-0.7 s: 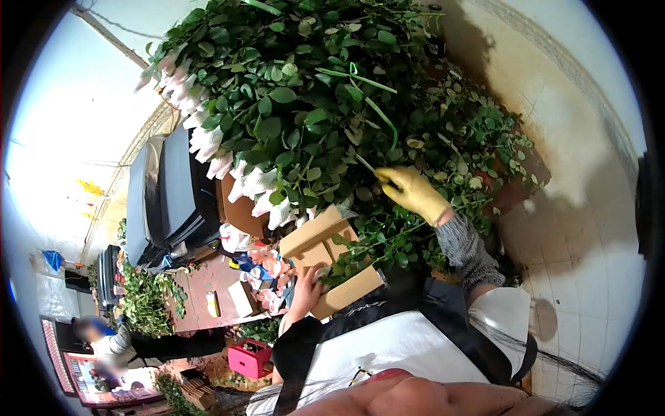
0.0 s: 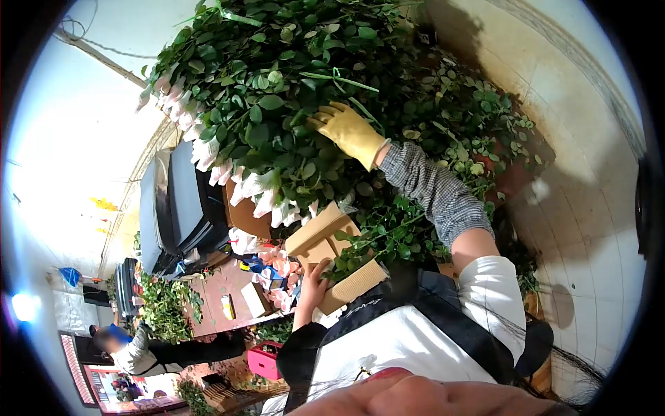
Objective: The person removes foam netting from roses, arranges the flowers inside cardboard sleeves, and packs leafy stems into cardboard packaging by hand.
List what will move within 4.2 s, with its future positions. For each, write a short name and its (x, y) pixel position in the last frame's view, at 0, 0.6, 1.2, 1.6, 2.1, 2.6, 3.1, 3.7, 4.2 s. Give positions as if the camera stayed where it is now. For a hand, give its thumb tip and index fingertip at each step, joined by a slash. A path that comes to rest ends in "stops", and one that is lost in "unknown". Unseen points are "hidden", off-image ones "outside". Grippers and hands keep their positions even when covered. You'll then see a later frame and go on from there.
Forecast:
white rose with foam net and leafy stem: (317, 140) (309, 217) (360, 209) (360, 209) (360, 209) hidden hidden hidden hidden
leafy rose stem with netted bud: hidden hidden (340, 177) (341, 163) (358, 192) hidden hidden hidden hidden
white rose with foam net and leafy stem: hidden hidden hidden hidden hidden hidden hidden (322, 137) (320, 214)
right hand: (321, 126)/(320, 126) (333, 181)/(327, 175) (376, 159)/(366, 155) (385, 137)/(381, 131) (393, 159)/(388, 154) (407, 156)/(407, 143) (392, 147)/(388, 145) (344, 127)/(335, 117) (343, 169)/(337, 166)

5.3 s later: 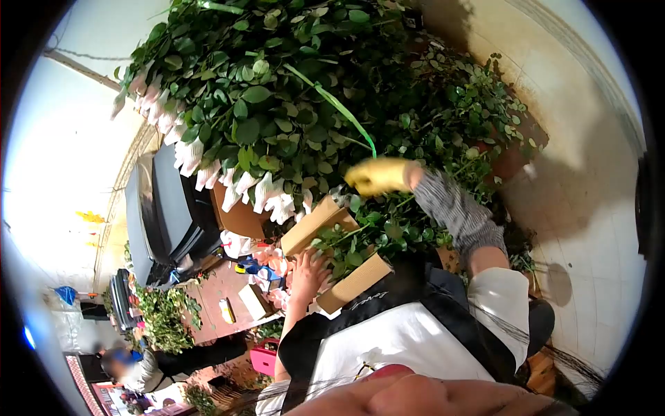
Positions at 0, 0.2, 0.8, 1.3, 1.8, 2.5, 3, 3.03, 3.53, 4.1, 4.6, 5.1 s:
leafy rose stem with netted bud: hidden (319, 133) (328, 158) (365, 178) hidden hidden hidden hidden hidden hidden hidden hidden
stem with large green leaves: hidden hidden hidden hidden (263, 147) (288, 151) (274, 110) (276, 100) (542, 40) hidden hidden hidden
white rose with foam net and leafy stem: hidden hidden hidden hidden hidden hidden hidden hidden (308, 159) (308, 159) (373, 174) (360, 185)
right hand: (360, 187)/(351, 180) (343, 119)/(332, 105) (354, 147)/(353, 148) (394, 142)/(394, 140) (289, 126)/(274, 113) (320, 135)/(308, 120) (303, 101)/(291, 82) (305, 101)/(293, 85) (531, 73)/(525, 51) (386, 101)/(379, 78) (415, 140)/(413, 132) (381, 156)/(364, 146)

